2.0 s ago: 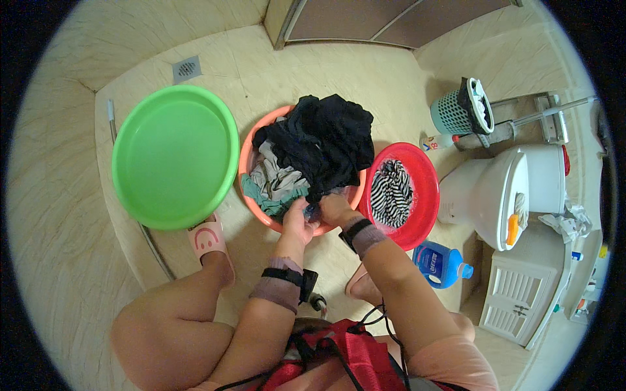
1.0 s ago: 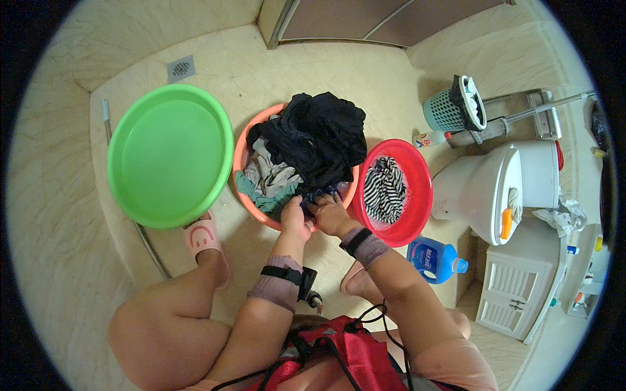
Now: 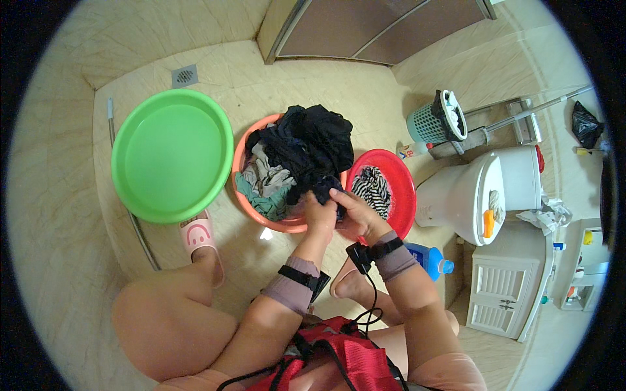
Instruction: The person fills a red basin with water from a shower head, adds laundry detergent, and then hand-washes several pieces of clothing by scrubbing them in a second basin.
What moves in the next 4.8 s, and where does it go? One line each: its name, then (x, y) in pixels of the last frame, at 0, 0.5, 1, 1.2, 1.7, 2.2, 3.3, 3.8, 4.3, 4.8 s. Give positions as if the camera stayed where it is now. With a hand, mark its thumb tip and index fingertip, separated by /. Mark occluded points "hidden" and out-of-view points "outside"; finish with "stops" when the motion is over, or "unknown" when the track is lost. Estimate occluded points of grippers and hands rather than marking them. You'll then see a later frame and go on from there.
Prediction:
small navy blue garment: (331, 194) (340, 189) (325, 207) (323, 208) (315, 203) (368, 194) stops
green garment: (271, 205) (271, 205) (271, 205) (271, 205) (271, 205) (268, 200) (277, 186) (277, 184) (294, 186) (331, 201)
black clothing: (312, 145) (312, 145) (312, 145) (312, 145) (312, 145) (312, 145) (307, 135) (311, 129) (312, 138) (312, 138)
left hand: (333, 196)/(327, 190) (343, 177)/(332, 162) (337, 190)/(337, 177) (340, 185)/(331, 183) (320, 181)/(311, 183) (295, 213)/(283, 197) (284, 204)/(274, 184) (279, 198)/(267, 186) (300, 194)/(298, 195) (335, 200)/(335, 201)
right hand: (334, 191)/(326, 191) (355, 180)/(344, 178) (338, 192)/(321, 211) (332, 191)/(320, 209) (318, 202)/(328, 201) (371, 197)/(382, 187) (312, 165)/(318, 172) (296, 139)/(303, 140) (298, 195)/(302, 182) (346, 197)/(339, 190)

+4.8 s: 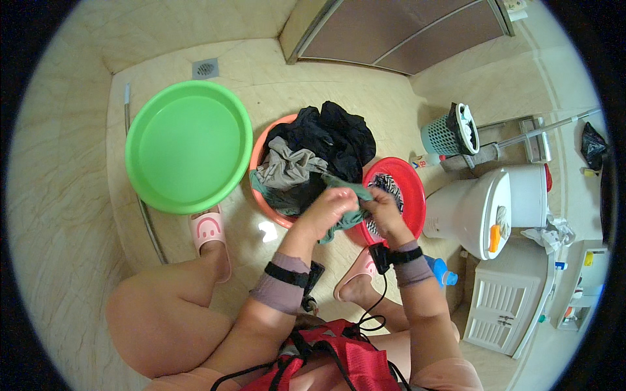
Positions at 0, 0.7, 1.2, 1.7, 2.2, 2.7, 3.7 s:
green garment: (350, 203) (321, 193) (304, 200) (343, 202) (336, 191) (317, 200) (397, 219)
left hand: (352, 203)/(351, 204) (311, 217)/(307, 215) (304, 221)/(301, 220) (330, 222)/(310, 198) (319, 210)/(311, 198) (301, 209)/(299, 206) (355, 204)/(349, 188)
right hand: (360, 202)/(354, 194) (323, 222)/(316, 203) (308, 231)/(310, 221) (367, 201)/(356, 198) (356, 208)/(350, 198) (308, 221)/(308, 217) (473, 221)/(457, 213)

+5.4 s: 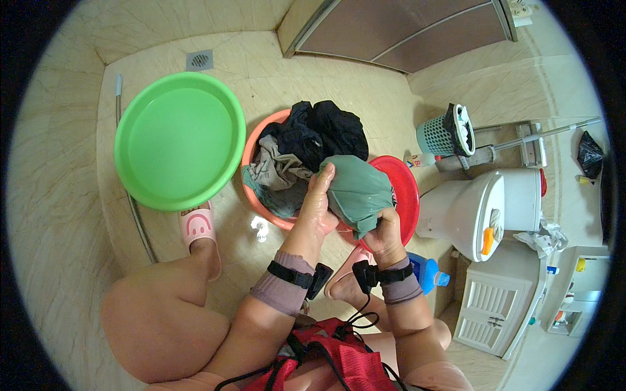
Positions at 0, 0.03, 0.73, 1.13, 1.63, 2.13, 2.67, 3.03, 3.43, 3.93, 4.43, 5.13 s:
green garment: (357, 193) (359, 192) (359, 179) (348, 181) (340, 191) (334, 185) (340, 193) (360, 188) (392, 189) (380, 181) stops
dark gray garment: (286, 200) (286, 200) (286, 200) (286, 200) (286, 200) (286, 200) (286, 200) (286, 200) (286, 200) (290, 185) (289, 187) (354, 180)
left hand: (325, 165)/(339, 166) (327, 165)/(341, 166) (341, 164)/(336, 155) (341, 171)/(336, 155) (330, 174)/(313, 157) (319, 162)/(313, 155) (328, 173)/(315, 163) (357, 190)/(338, 165) (290, 190)/(287, 190) (272, 160)/(267, 150) (260, 172)/(260, 168) (263, 171)/(265, 170)
right hand: (373, 213)/(368, 184) (374, 214)/(366, 185) (339, 217)/(375, 155) (342, 221)/(334, 188) (332, 222)/(331, 199) (328, 212)/(346, 164) (323, 219)/(332, 184) (345, 218)/(344, 197) (391, 196)/(383, 193) (290, 204)/(300, 175) (293, 204)/(299, 183) (383, 206)/(384, 194)

